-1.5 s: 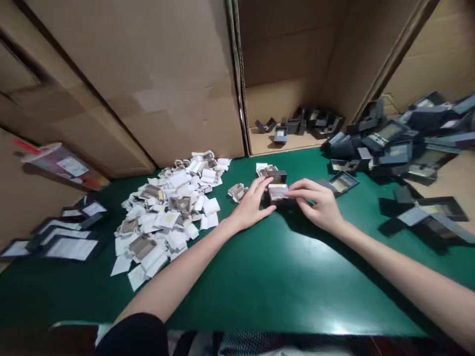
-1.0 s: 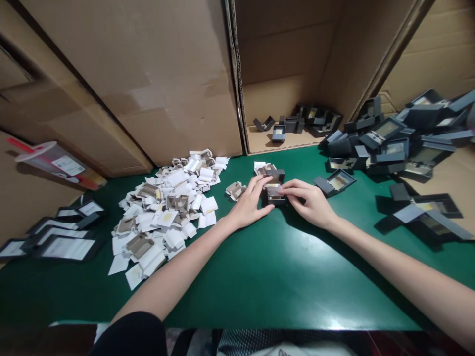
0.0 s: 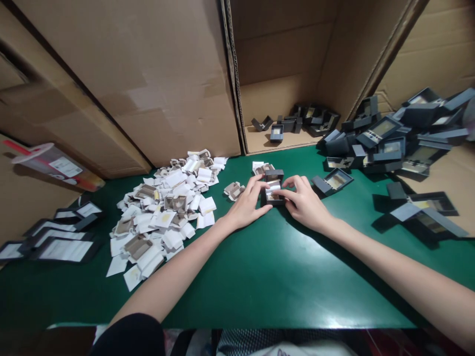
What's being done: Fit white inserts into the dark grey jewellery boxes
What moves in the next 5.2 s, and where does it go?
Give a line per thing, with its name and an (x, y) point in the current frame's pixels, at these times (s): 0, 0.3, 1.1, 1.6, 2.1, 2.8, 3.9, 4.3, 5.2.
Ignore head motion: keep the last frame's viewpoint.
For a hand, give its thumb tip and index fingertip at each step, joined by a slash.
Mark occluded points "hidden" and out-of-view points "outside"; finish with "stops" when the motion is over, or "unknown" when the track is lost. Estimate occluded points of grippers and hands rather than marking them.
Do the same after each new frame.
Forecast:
dark grey jewellery box: (274, 187) (274, 186) (283, 189) (286, 190) (286, 190) (286, 192) (289, 196) (291, 200) (287, 195)
white folded liner strip: (273, 190) (274, 190) (279, 197) (281, 199) hidden hidden (285, 199) (289, 204) (285, 197)
left hand: (271, 207)/(272, 190) (271, 206)/(276, 190) (277, 212)/(285, 194) (279, 213)/(288, 193) (279, 214)/(287, 194) (282, 217)/(287, 196) (281, 219)/(288, 199) (285, 225)/(291, 202) (279, 216)/(285, 203)
right hand: (288, 198)/(273, 193) (288, 200)/(271, 194) (285, 198)/(285, 202) (287, 200)/(288, 205) (285, 199)/(287, 204) (286, 200)/(287, 202) (292, 203)/(295, 208) (297, 209)/(302, 214) (291, 202)/(291, 206)

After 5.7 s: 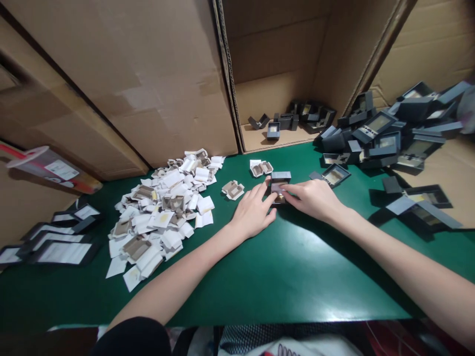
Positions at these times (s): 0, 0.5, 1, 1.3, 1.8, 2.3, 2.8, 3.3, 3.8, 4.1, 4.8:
left hand: (274, 209)/(278, 196) (277, 209)/(278, 194) (276, 208)/(275, 197) (276, 209)/(273, 199) (276, 209)/(273, 198) (275, 209)/(274, 195) (276, 209)/(275, 195) (275, 212)/(278, 198) (225, 200)/(227, 189) (236, 200)/(236, 180) (238, 191)/(246, 173)

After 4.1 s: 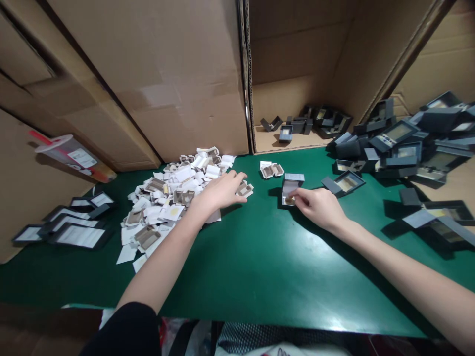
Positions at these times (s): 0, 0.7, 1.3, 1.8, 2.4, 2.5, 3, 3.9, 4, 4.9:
white tray insert: (244, 189) (247, 185) (283, 188) (291, 187) (287, 194) (289, 193) (291, 195) (285, 193) (283, 194) (281, 196)
left hand: (246, 199)/(247, 179) (248, 190)/(257, 173) (288, 198)/(277, 180) (280, 196)/(283, 190) (288, 210)/(286, 169) (287, 209)/(284, 169) (288, 209)/(285, 171) (283, 201)/(285, 178) (290, 205)/(285, 190) (285, 199)/(283, 201)
right hand: (298, 197)/(291, 198) (297, 198)/(290, 198) (289, 200)/(290, 190) (294, 197)/(291, 184) (295, 203)/(284, 195) (297, 201)/(286, 194) (296, 202)/(286, 192) (298, 196)/(285, 192) (296, 196)/(285, 194) (292, 196)/(293, 199)

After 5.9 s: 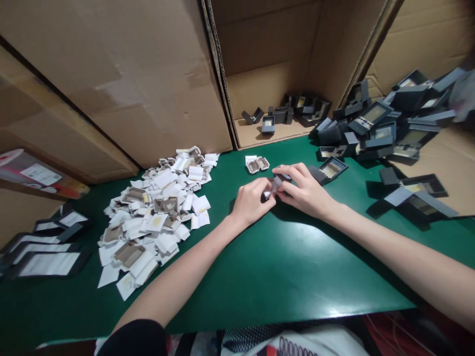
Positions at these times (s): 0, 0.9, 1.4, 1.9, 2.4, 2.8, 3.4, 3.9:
dark grey jewellery box: (278, 185) (277, 183) (278, 178) (278, 176) (278, 175) (273, 177) (272, 181) (272, 186)
left hand: (272, 195)/(272, 194) (273, 194)/(270, 200) (281, 206)/(284, 194) (286, 211)/(287, 193) (292, 218)/(286, 191) (301, 229)/(283, 192) (289, 220)/(286, 197) (240, 215)/(242, 190)
right hand: (281, 189)/(280, 193) (281, 192)/(282, 194) (288, 185)/(283, 187) (291, 181)/(280, 181) (292, 180)/(278, 180) (286, 185)/(273, 184) (290, 187)/(279, 188) (290, 189)/(281, 190)

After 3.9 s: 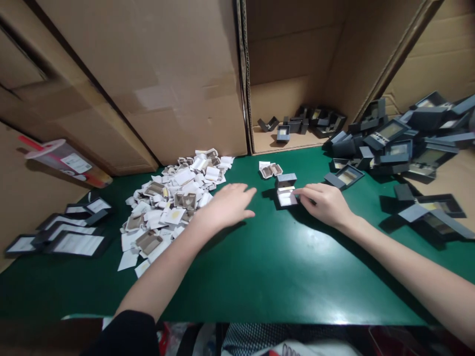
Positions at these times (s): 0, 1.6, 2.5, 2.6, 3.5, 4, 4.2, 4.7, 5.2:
white flat lid insert: hidden hidden (248, 194) (250, 193) (284, 196) (287, 186) (287, 189) stops
left hand: (254, 215)/(256, 192) (220, 190)/(227, 185) (250, 199)/(251, 191) (253, 199)/(252, 187) (284, 207)/(283, 204) (276, 210)/(283, 203) (276, 211)/(283, 202) (278, 213)/(285, 201) (278, 212)/(287, 200)
right hand: (303, 195)/(294, 196) (296, 204)/(289, 205) (294, 205)/(285, 205) (294, 204)/(285, 206) (293, 200)/(292, 201) (299, 191)/(298, 192) (300, 190)/(294, 189) (300, 189)/(294, 188) (301, 186)/(297, 184)

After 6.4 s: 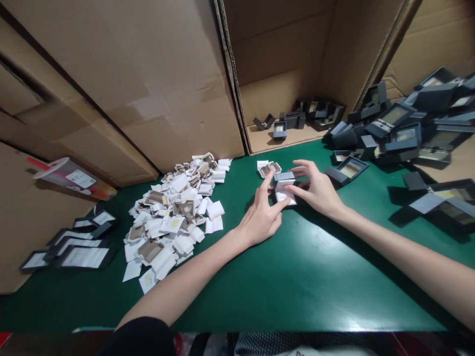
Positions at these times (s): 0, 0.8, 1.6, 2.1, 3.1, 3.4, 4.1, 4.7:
dark grey jewellery box: (284, 188) (288, 204) (286, 211) (280, 211) (259, 223) (233, 223) (87, 252) hidden
white tray insert: (286, 199) (291, 211) (289, 217) (281, 219) (261, 232) (240, 231) hidden hidden
white flat lid insert: (284, 187) (283, 192) (282, 199) (280, 200) hidden hidden hidden hidden
left hand: (278, 213)/(292, 202) (279, 201)/(274, 180) (277, 201)/(279, 196) (274, 199)/(275, 199) (257, 218)/(259, 208) (226, 222)/(225, 207) (100, 236)/(100, 237) (118, 223)/(100, 209)
right hand: (286, 186)/(290, 166) (283, 195)/(284, 191) (282, 195)/(280, 195) (280, 203)/(278, 197) (285, 209)/(282, 213) (289, 214)/(285, 218) (289, 217)/(287, 220) (297, 195)/(290, 194)

